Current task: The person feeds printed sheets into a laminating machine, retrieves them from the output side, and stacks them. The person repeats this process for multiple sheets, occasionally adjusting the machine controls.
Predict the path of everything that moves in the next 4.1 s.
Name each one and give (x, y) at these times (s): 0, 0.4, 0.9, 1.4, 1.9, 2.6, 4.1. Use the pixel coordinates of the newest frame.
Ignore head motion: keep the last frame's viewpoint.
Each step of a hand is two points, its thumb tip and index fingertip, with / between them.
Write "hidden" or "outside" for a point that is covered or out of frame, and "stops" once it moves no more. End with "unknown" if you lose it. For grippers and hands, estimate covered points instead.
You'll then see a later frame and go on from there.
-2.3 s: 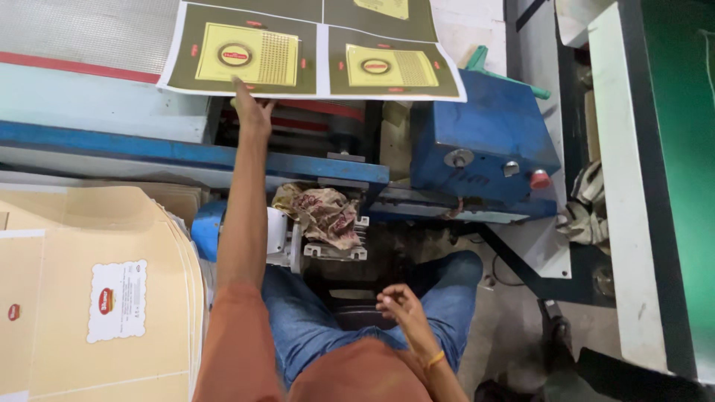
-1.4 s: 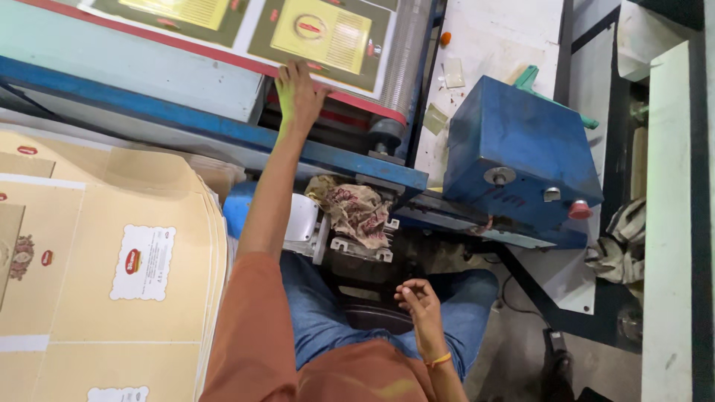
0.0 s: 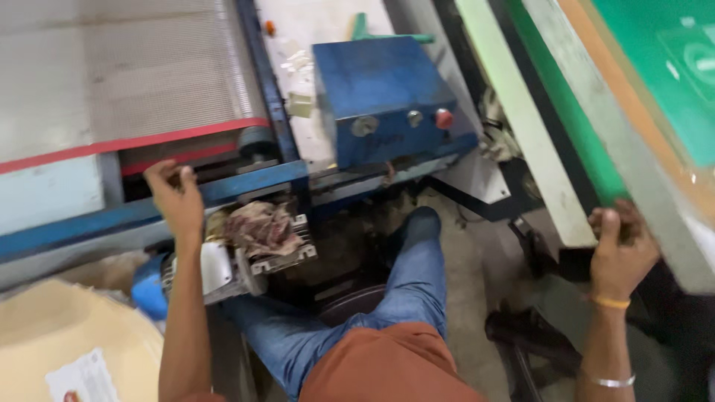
olive and yellow printed sheet: hidden (691, 82) (669, 67) (382, 52) (187, 75) (135, 61) outside
left hand: (189, 168)/(171, 161) (284, 196)/(279, 187) (368, 219)/(366, 206) (317, 233)/(323, 217) (154, 188)/(162, 178) (4, 174)/(5, 173) (100, 142)/(87, 144)
right hand: (613, 213)/(616, 209) (652, 155)/(664, 141) (596, 184)/(590, 177) (351, 248)/(354, 233) (362, 241)/(359, 231) (340, 258)/(339, 251) (366, 242)/(366, 237)

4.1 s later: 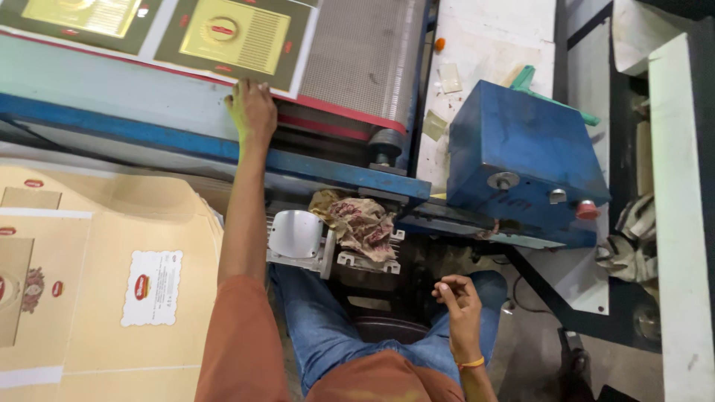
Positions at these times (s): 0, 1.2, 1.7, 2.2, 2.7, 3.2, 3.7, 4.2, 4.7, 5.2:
olive and yellow printed sheet: (162, 17) (50, 25) hidden hidden hidden hidden hidden hidden hidden hidden
olive and yellow printed sheet: hidden hidden hidden hidden hidden hidden outside outside (662, 223) (538, 127)
left hand: (265, 85)/(253, 81) (366, 220)/(370, 204) (366, 212)/(365, 207) (362, 228)/(369, 212) (427, 280)/(434, 267) (427, 311)/(434, 298) (435, 320)/(442, 309) (518, 334)/(524, 294) (379, 259)/(383, 249) (314, 143)/(313, 133)
right hand: (442, 285)/(443, 279) (450, 296)/(452, 291) (469, 302)/(471, 297) (661, 385)/(637, 367) (676, 401)/(676, 399) outside outside (541, 351)/(563, 343) (545, 310)/(547, 298) (456, 290)/(457, 280)

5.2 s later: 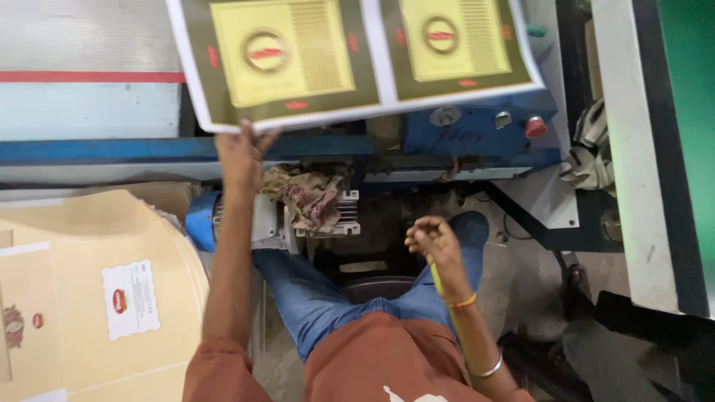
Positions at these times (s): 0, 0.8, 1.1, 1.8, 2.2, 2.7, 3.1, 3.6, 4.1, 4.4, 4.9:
olive and yellow printed sheet: (363, 33) outside outside (70, 3) (70, 3) hidden hidden hidden hidden hidden hidden
left hand: (245, 119)/(244, 109) (255, 91)/(241, 69) (231, 74)/(203, 60) (235, 84)/(226, 72) (251, 115)/(252, 114) (306, 156)/(313, 154) (340, 190)/(347, 186) (304, 109)/(301, 99) (291, 87)/(281, 72) (292, 78)/(275, 62) (288, 81)/(272, 66)
right hand: (420, 234)/(420, 224) (406, 229)/(405, 222) (418, 231)/(420, 225) (672, 328)/(687, 327) (687, 335)/(679, 314) outside (643, 217)/(667, 192) (511, 240)/(516, 212) (447, 143)/(478, 102) (451, 138)/(475, 103) (450, 116)/(479, 98)

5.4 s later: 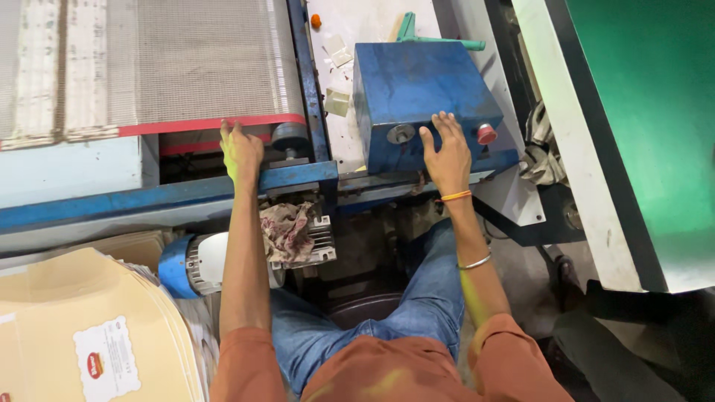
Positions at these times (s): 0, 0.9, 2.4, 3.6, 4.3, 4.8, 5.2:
left hand: (249, 131)/(236, 114) (252, 128)/(238, 110) (255, 124)/(245, 116) (260, 130)/(246, 110) (260, 135)/(259, 111) stops
right hand: (423, 129)/(435, 117) (395, 82)/(411, 93) (392, 82)/(400, 85) (397, 86)/(412, 87) (396, 83)/(408, 87) stops

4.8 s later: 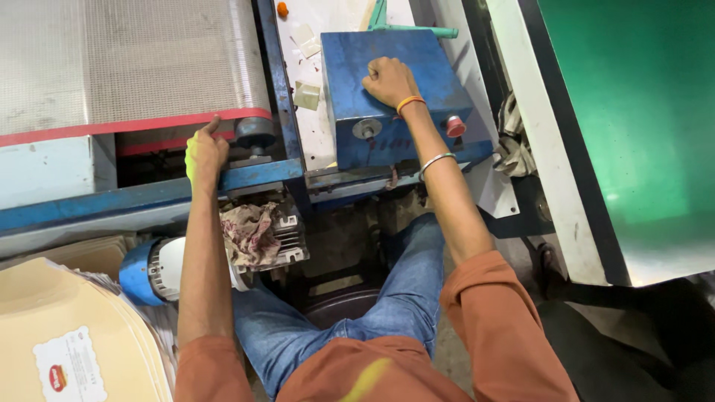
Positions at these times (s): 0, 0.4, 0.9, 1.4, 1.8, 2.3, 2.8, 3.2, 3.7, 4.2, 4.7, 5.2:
right hand: (362, 75)/(375, 78) (358, 72)/(374, 80) (358, 72)/(374, 80) (358, 73)/(375, 81) (358, 73)/(375, 81) (358, 74)/(374, 81) (358, 73)/(375, 81) (358, 74)/(375, 82) (357, 74)/(374, 82) (351, 54)/(371, 78) (358, 51)/(369, 62) (405, 76)/(395, 91)

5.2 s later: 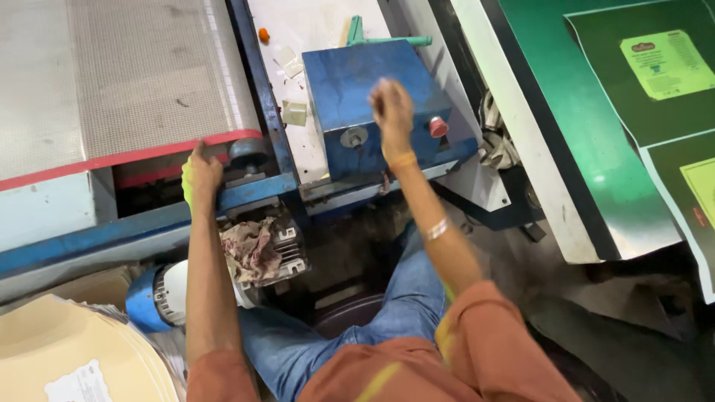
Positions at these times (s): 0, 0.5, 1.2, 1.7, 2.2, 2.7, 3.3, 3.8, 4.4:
olive and yellow printed sheet: (670, 128) (670, 128) (671, 174) (544, 183) (431, 160) (332, 163) (299, 164) (295, 165) (284, 171)
left hand: (213, 154)/(202, 134) (215, 155)/(219, 151) (200, 150)/(211, 145) (331, 231)/(330, 203) (272, 247)/(275, 232) (220, 260)/(226, 240) (260, 290)/(267, 272) (239, 302)/(230, 283) (224, 305)/(216, 291)
right hand: (385, 83)/(377, 98) (661, 321)/(643, 300) (506, 235)/(501, 232) (365, 262)/(355, 251) (394, 272)/(373, 257) (477, 231)/(496, 208) (440, 231)/(474, 202) (458, 233)/(482, 209) (446, 244)/(468, 216)

